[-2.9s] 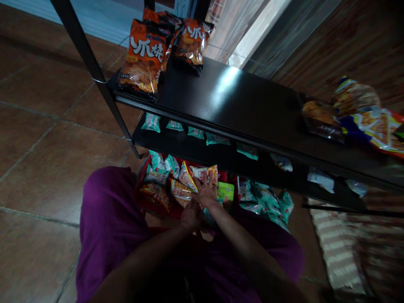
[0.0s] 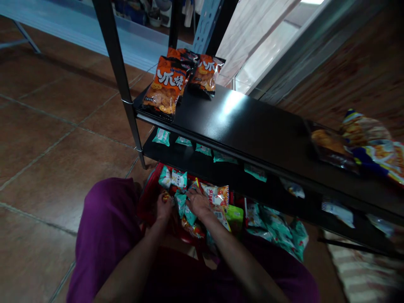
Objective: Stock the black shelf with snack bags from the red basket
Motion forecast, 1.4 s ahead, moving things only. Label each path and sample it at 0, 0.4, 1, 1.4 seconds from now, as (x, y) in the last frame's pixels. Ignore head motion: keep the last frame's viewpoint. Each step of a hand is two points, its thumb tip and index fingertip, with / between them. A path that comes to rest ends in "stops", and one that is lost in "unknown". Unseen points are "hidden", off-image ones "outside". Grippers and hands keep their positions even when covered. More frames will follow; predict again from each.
clear snack bag with colorful border: (167, 198) (178, 196) (176, 209) (188, 209)
teal snack packet: (185, 206) (190, 202) (193, 214) (202, 210)
left hand: (168, 198)/(167, 194) (183, 205)/(179, 197) unknown
right hand: (187, 201)/(184, 195) (188, 202)/(189, 192) (190, 201)/(188, 200) (200, 194)/(196, 192)

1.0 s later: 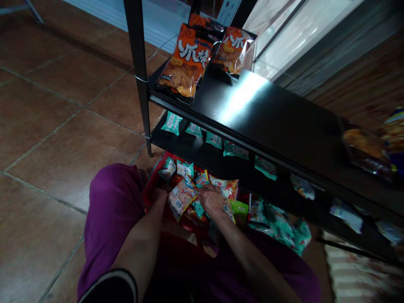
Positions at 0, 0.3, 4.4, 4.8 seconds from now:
clear snack bag with colorful border: (182, 198) (193, 199) (192, 213) (192, 213)
teal snack packet: (198, 205) (207, 201) (221, 191) (221, 191)
right hand: (196, 192)/(194, 190) (208, 186)/(204, 184) (191, 180)/(193, 180) (197, 179)/(199, 183)

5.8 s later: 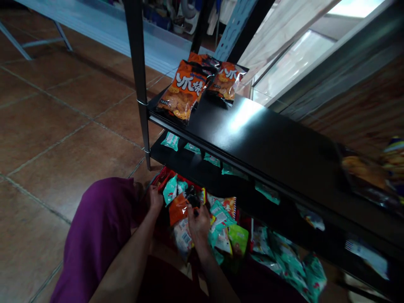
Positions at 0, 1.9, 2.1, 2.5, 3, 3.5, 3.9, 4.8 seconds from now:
orange and black snack bag: (181, 206) (175, 213) (179, 211) (182, 208) (194, 218) (199, 226) (203, 224) (210, 229)
right hand: (190, 206)/(193, 202) (183, 219)/(184, 214) (186, 216)/(187, 210) (194, 208)/(192, 204) (216, 209)/(212, 200) (221, 202)/(218, 206) (221, 203)/(220, 204) (234, 207)/(231, 206)

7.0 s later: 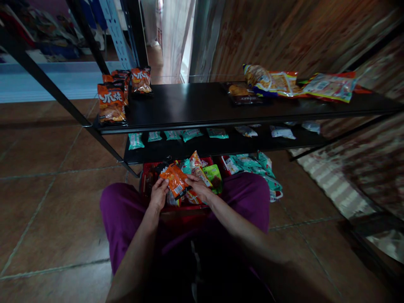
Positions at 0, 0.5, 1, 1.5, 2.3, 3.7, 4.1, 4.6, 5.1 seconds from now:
left hand: (169, 179)/(165, 179) (170, 180)/(168, 179) (172, 179)/(171, 178) (168, 179)/(166, 176) (162, 174)/(162, 175) (161, 176)/(159, 177) (162, 178)/(163, 178) (163, 175)/(169, 175) (172, 184)/(168, 175)
right hand: (183, 179)/(182, 176) (180, 173)/(180, 170) (184, 172)/(184, 173) (175, 200)/(177, 179) (185, 185)/(181, 186) (174, 196)/(179, 192) (172, 196)/(177, 193) (173, 194)/(181, 194) (176, 191)/(182, 192)

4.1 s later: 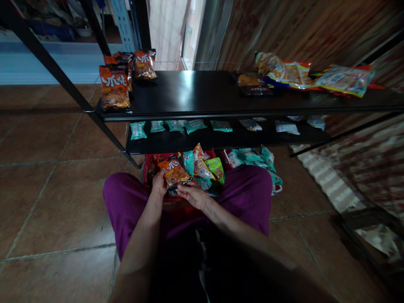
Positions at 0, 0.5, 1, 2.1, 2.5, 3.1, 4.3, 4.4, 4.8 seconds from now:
orange and black snack bag: (174, 173) (174, 170) (177, 167) (188, 173) (189, 170) (185, 180) (184, 130) (182, 119) (167, 85)
left hand: (166, 169)/(167, 169) (167, 165)/(173, 166) (176, 175)/(172, 166) (184, 183)/(180, 167) (182, 178)/(178, 165) (175, 160)/(171, 162) unknown
right hand: (177, 187)/(182, 184) (178, 185)/(185, 185) (180, 182)/(186, 182) (192, 162)/(192, 164) (194, 158)/(194, 161) (185, 165)/(186, 167) (184, 124)/(183, 123) (183, 114)/(183, 114) (165, 83)/(168, 84)

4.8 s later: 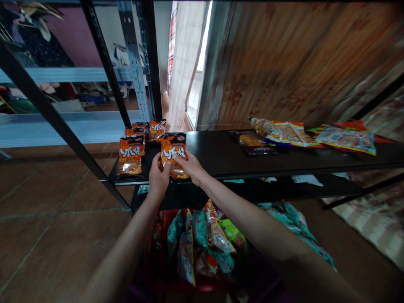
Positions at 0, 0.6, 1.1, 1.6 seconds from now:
orange and black snack bag: (174, 156) (165, 140) (160, 139) (161, 140)
left hand: (170, 162)/(162, 153) (164, 149)/(158, 139) (164, 150)/(159, 141) (159, 155)/(159, 144)
right hand: (172, 155)/(175, 153) (163, 139)/(166, 139) (160, 137)/(163, 134) unknown

